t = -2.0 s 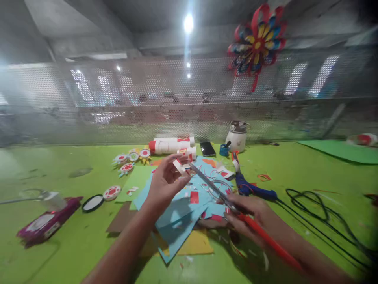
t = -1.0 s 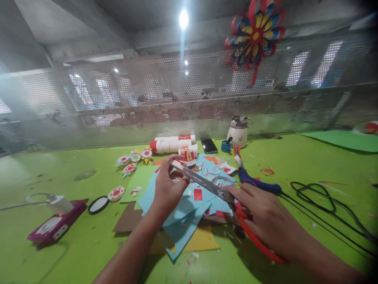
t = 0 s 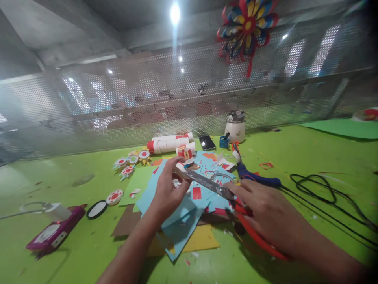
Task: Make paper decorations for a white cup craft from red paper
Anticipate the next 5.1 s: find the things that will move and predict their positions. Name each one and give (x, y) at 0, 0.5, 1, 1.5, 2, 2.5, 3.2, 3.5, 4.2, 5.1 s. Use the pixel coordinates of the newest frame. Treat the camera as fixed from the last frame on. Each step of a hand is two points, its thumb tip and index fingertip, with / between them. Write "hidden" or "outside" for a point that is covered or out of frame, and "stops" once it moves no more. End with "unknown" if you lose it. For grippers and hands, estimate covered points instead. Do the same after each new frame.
scissors with red and yellow handles: (229, 196) (231, 195) (233, 195) (233, 195) (234, 197) (235, 196) (238, 197) (237, 198) stops
white paper cup base: (181, 170) (184, 171) (184, 171) (184, 172) (184, 171) (184, 173) (186, 174) stops
left hand: (189, 178)/(186, 161) (192, 178)/(188, 163) (193, 179)/(189, 165) (195, 180)/(189, 168) (196, 178)/(188, 166) (194, 180)/(190, 167) (195, 181)/(191, 168) (195, 179)/(190, 166) (196, 180)/(191, 166) (196, 182)/(194, 168)
right hand: (238, 204)/(226, 189) (238, 204)/(228, 189) (244, 199)/(230, 187) (241, 200)/(229, 188) (244, 203)/(229, 190) (246, 202)/(230, 191) (251, 199)/(234, 192) (250, 201)/(233, 193) (249, 204)/(237, 198) (253, 205)/(238, 199)

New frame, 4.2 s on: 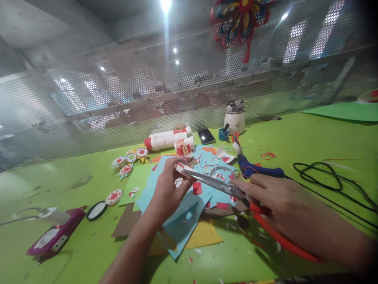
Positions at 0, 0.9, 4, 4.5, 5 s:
scissors with red and yellow handles: (240, 193) (240, 194) hidden hidden (248, 202)
left hand: (194, 177)/(189, 162) (195, 179)/(192, 164) stops

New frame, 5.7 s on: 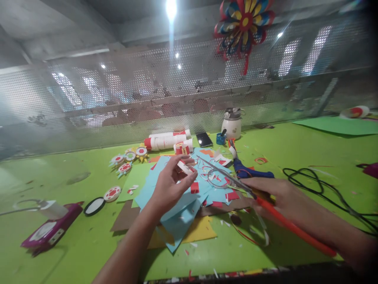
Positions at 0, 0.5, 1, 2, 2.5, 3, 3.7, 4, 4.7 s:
scissors with red and yellow handles: (252, 193) (234, 180) (239, 177) (229, 160) (221, 188) (221, 192) (225, 198) stops
white paper cup base: (185, 169) (178, 164) (181, 165) (159, 161) (171, 160) (175, 162) stops
left hand: (196, 174)/(191, 160) (188, 171)/(181, 153) (191, 175)/(182, 155) (155, 153)/(155, 149) (168, 161)/(170, 148) (171, 162)/(176, 150) (173, 167)/(179, 153) (173, 167)/(179, 153) (175, 169)/(179, 156)
right hand: (246, 201)/(234, 183) (236, 180)/(232, 172) (235, 181)/(231, 168) (218, 169)/(220, 158) (228, 183)/(225, 208) (225, 196)/(217, 213) (219, 207)/(222, 216) (218, 208)/(219, 215) (216, 209)/(218, 215)

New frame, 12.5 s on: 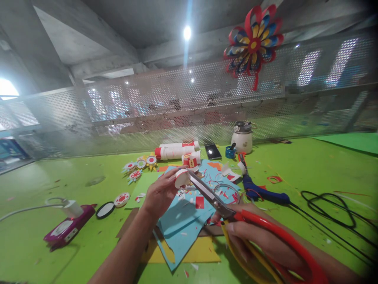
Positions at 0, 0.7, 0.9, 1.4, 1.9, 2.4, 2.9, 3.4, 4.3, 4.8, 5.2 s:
left hand: (176, 176)/(186, 168) (175, 178)/(186, 167) (175, 178)/(186, 167) (175, 179)/(186, 168) (174, 178)/(184, 167) (174, 178)/(185, 167) (178, 179)/(182, 165) (186, 181)/(184, 162) stops
right hand: (231, 226)/(234, 258) (227, 227)/(221, 239) (230, 226)/(228, 242) (232, 229)/(255, 263) (241, 238)/(229, 242) (241, 238)/(241, 250) (236, 230)/(223, 236) unknown

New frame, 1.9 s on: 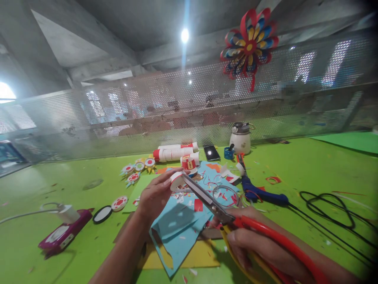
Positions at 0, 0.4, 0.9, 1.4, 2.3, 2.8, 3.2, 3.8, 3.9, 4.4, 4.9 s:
scissors with red and yellow handles: (224, 217) (225, 216) (225, 217) (224, 217) (223, 216) (224, 216) (226, 216) (225, 213) (226, 213) (233, 196) (235, 197)
white paper cup base: (177, 181) (177, 181) (177, 177) (179, 175) (180, 175) (181, 175) (181, 175) (180, 176) (179, 176) (199, 196) (212, 212)
left hand: (171, 180)/(182, 169) (171, 181)/(182, 169) (175, 182)/(179, 167) (183, 184)/(181, 164) (184, 184)/(181, 165) (185, 185)/(182, 165) (186, 185)/(183, 166) (185, 184)/(182, 166) (184, 184)/(182, 166) (199, 207)/(203, 184) (210, 225)/(218, 200)
right hand: (239, 242)/(226, 246) (238, 242)/(238, 254) (234, 234)/(220, 240) unknown

